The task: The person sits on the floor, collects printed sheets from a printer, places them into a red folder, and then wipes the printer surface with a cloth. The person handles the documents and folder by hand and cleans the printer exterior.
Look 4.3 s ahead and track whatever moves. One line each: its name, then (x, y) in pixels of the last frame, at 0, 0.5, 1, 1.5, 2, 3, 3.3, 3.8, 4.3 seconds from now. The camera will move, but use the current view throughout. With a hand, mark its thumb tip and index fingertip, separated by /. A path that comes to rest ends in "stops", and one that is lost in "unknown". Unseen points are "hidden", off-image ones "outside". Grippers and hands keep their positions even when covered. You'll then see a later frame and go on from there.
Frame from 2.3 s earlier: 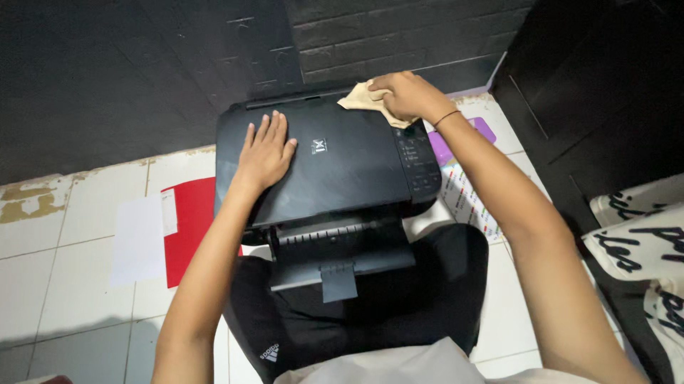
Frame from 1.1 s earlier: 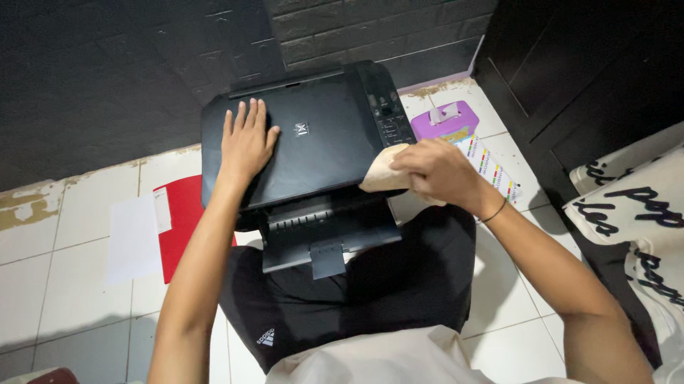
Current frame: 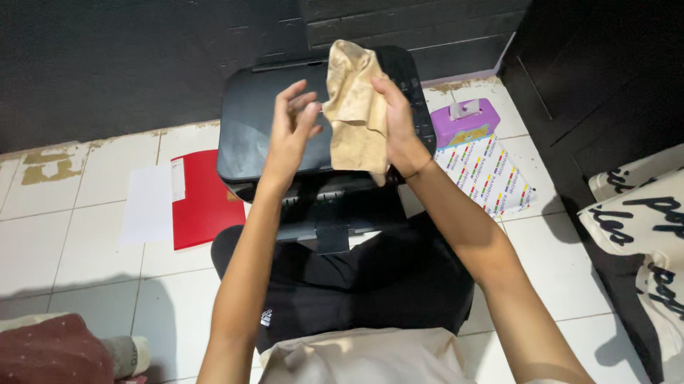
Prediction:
beige cleaning cloth: (355, 107) (319, 114) (292, 131) (328, 165) (409, 226) (349, 201) (336, 191) (321, 197) (317, 209)
left hand: (310, 109)/(304, 88) (315, 104)/(308, 82) (245, 101)/(268, 92) (275, 133)/(293, 132) (378, 241)/(367, 223) (256, 222)/(255, 215) (263, 222)/(267, 211) (262, 225)/(269, 210) (264, 227)/(268, 213)
right hand: (374, 77)/(349, 66) (337, 75)/(328, 61) (315, 102)/(311, 98) (396, 124)/(334, 125) (405, 223)/(403, 200) (330, 217)/(311, 209) (299, 202)/(297, 194) (276, 224)/(280, 216) (293, 244)/(270, 236)

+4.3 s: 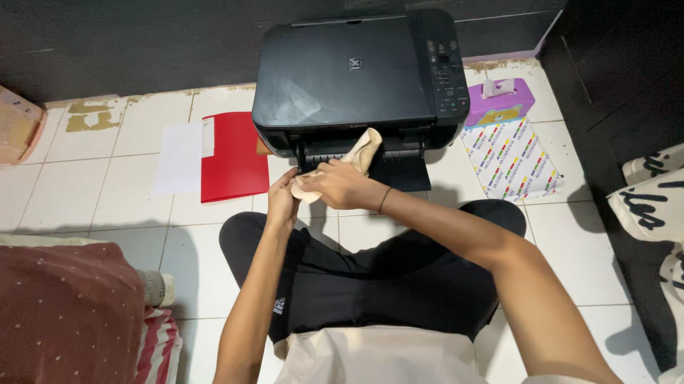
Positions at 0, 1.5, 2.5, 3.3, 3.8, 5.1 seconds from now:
beige cleaning cloth: (351, 162) (390, 169) (376, 161) (400, 170) (396, 171) (403, 171)
left hand: (294, 180)/(298, 168) (296, 182)/(298, 171) (299, 181)/(289, 168) (300, 181)/(293, 163) (300, 183)/(293, 165) (340, 200)/(334, 174)
right hand: (323, 194)/(301, 184) (389, 185)/(375, 172) (374, 153)/(361, 141) (351, 182)/(345, 176) (360, 189)/(350, 185) (390, 177)/(371, 165)

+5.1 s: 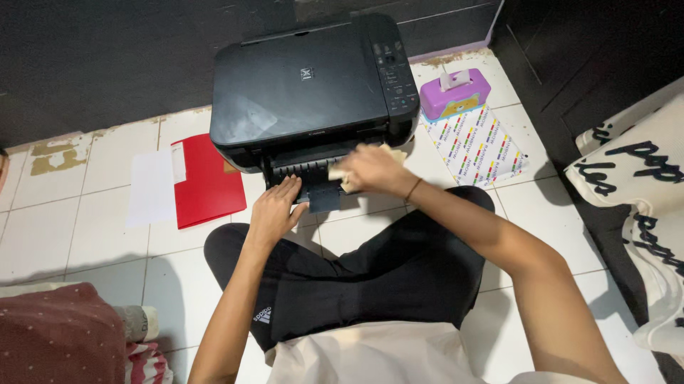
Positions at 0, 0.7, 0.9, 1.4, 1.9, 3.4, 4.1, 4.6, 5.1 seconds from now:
beige cleaning cloth: (366, 167) (390, 160) (378, 169) (383, 179) (365, 183) (392, 118) (391, 139) (401, 138) (432, 136)
black printer output tray: (323, 181) (323, 181) (323, 181) (323, 181) (323, 181) (323, 181) (319, 158) (329, 167) (333, 175)
left hand: (307, 204)/(298, 179) (307, 205)/(298, 180) (309, 205)/(299, 180) (307, 203)/(297, 178) (309, 204)/(297, 178) (309, 203)/(298, 178) (293, 183)/(309, 164) (308, 190)/(306, 160) (314, 205)/(306, 159)
right hand: (353, 175)/(334, 166) (386, 163)/(383, 147) (374, 177)/(369, 163) (378, 201)/(375, 184) (365, 193)/(351, 185) (399, 135)/(387, 115) (384, 146)/(386, 124) (398, 142)/(398, 121) (429, 125)/(430, 102)

